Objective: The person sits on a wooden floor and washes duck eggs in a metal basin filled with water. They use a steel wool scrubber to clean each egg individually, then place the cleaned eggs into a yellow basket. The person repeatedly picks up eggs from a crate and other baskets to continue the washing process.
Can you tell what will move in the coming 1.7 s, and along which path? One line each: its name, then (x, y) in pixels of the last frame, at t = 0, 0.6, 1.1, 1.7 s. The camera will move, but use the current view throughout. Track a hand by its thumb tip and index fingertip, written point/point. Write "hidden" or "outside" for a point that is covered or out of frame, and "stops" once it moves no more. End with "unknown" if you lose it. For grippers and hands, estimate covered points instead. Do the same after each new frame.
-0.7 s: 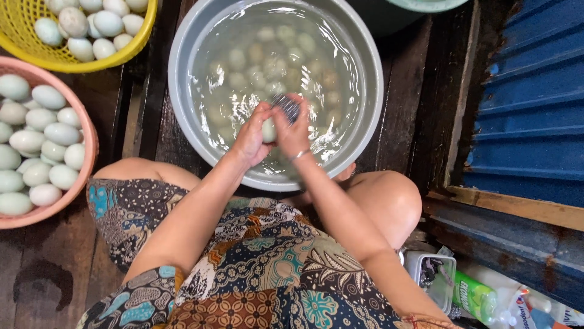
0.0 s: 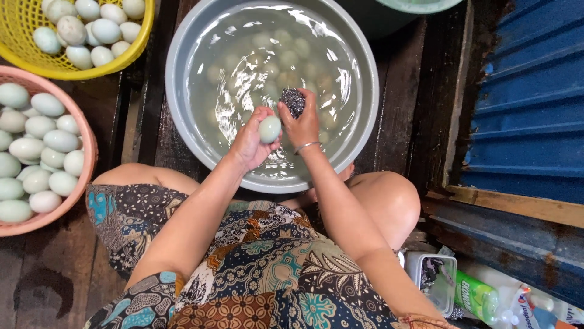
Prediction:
pale green duck egg: (269, 129) (267, 127) (265, 127) (262, 118)
steel wool scrubber: (292, 102) (286, 106) (283, 113) (291, 113)
left hand: (266, 111)/(272, 115) (261, 107)/(266, 114) (259, 107)/(264, 112) (251, 100)/(264, 106)
right hand: (284, 107)/(300, 91) (274, 107)/(287, 96) (268, 115)/(284, 103) (279, 114)/(294, 110)

